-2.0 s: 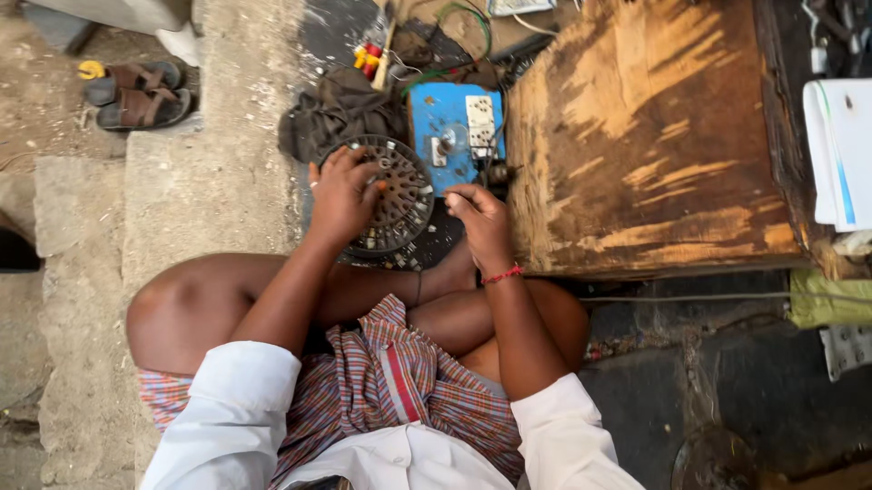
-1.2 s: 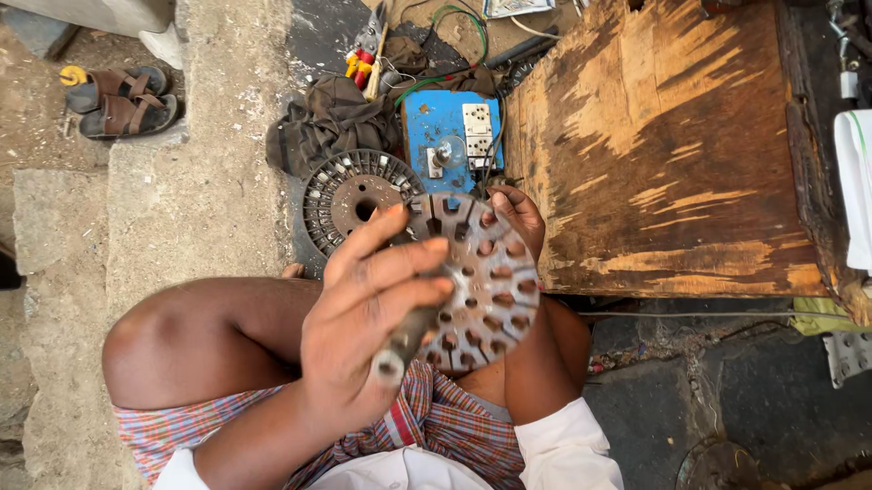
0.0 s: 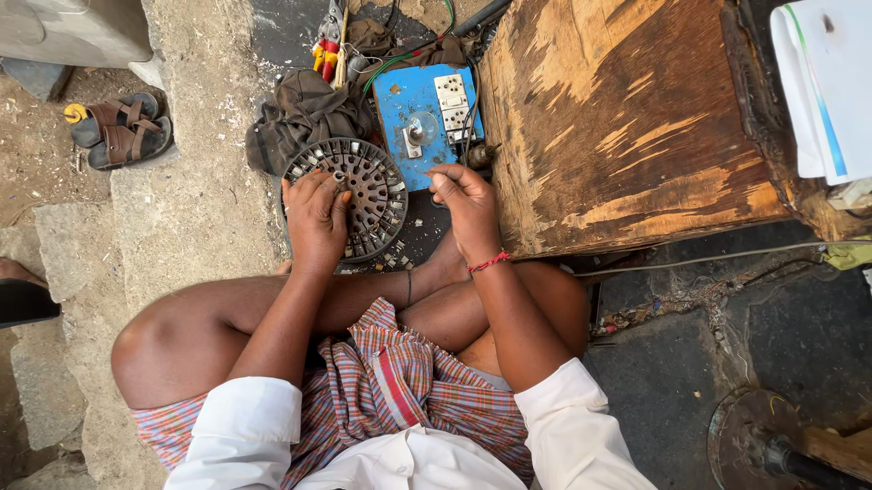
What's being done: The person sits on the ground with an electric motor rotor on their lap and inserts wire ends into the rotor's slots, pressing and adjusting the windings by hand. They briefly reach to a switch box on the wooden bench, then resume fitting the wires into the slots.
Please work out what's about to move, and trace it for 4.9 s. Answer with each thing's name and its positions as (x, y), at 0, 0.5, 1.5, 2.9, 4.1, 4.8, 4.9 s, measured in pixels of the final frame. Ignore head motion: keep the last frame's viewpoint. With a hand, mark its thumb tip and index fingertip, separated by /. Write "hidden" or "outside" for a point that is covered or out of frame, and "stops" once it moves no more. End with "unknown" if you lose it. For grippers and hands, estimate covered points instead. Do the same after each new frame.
slotted metal motor rotor disc with shaft: (349, 191) (299, 208) stops
small scrap of sandpaper: (429, 174) (328, 250) stops
left hand: (346, 192)/(339, 182) (314, 268)/(306, 237) (323, 246)/(330, 244) (311, 256)/(295, 224) (319, 246)/(325, 247) (321, 257)/(323, 251) (324, 257)/(327, 253)
right hand: (437, 179)/(431, 174) (350, 239)/(342, 239) (341, 251)/(347, 200) (349, 243)/(346, 242) (335, 251)/(333, 239) stops

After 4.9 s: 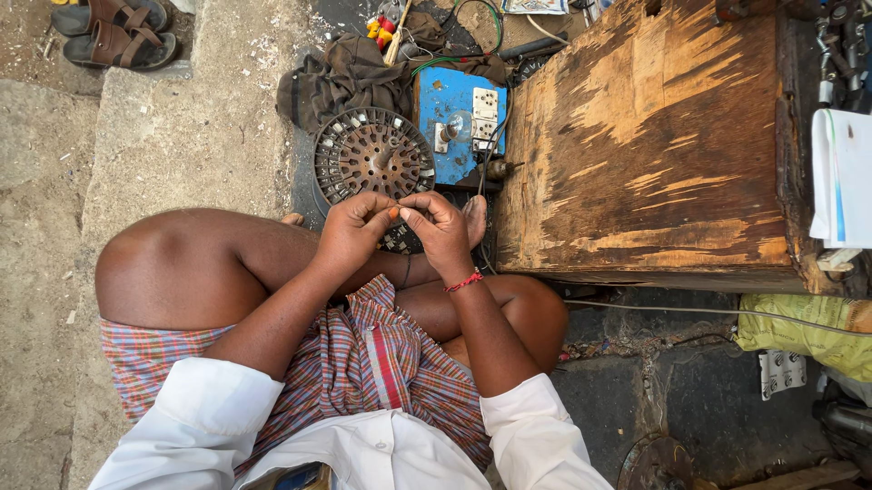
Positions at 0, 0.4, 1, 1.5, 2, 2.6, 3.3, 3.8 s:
small scrap of sandpaper: (398, 207) (398, 207) (380, 167) (378, 165) (377, 163) hidden hidden hidden
left hand: (394, 214)/(396, 210) (393, 212)/(397, 213) (340, 187)/(327, 162) (355, 194)/(337, 160) (359, 199)/(340, 159) stops
right hand: (404, 211)/(402, 204) (407, 211)/(404, 207) (387, 176)/(385, 168) (381, 170)/(384, 166) (377, 168)/(380, 164) (369, 175)/(375, 174) (381, 169)/(383, 168) (382, 168)/(385, 168)

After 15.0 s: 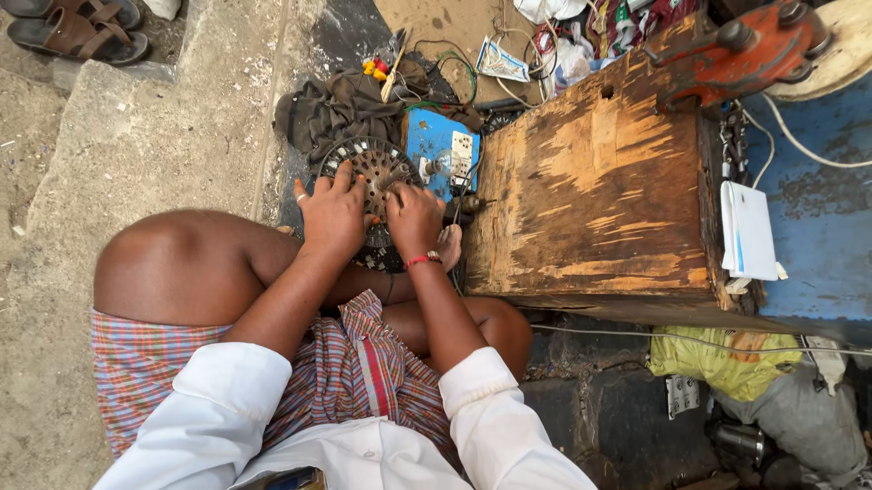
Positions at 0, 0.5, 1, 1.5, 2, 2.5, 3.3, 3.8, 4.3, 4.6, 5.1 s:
slotted metal motor rotor disc with shaft: (372, 182) (373, 179) (374, 180) (367, 182) (372, 183) (406, 190) (417, 200) (393, 198) (384, 187) (381, 186) (377, 188)
small scrap of sandpaper: hidden hidden hidden hidden (400, 197) (433, 201) (442, 209) (417, 199) hidden hidden hidden
left hand: (370, 221)/(359, 177) (372, 219)/(360, 175) (368, 219)/(358, 176) (366, 222)/(356, 178) (369, 208)/(362, 174) (409, 181)/(411, 168) (417, 190)/(413, 182) (382, 220)/(375, 173) (374, 215)/(373, 171) stops
right hand: (390, 199)/(393, 193) (387, 195)/(387, 191) (387, 193)/(389, 190) (386, 192)/(389, 192) (402, 196)/(403, 195) (441, 206)/(438, 204) (446, 211)/(441, 209) (417, 202)/(418, 199) (402, 193)/(404, 192) (398, 195)/(400, 196) (393, 196)/(396, 195)

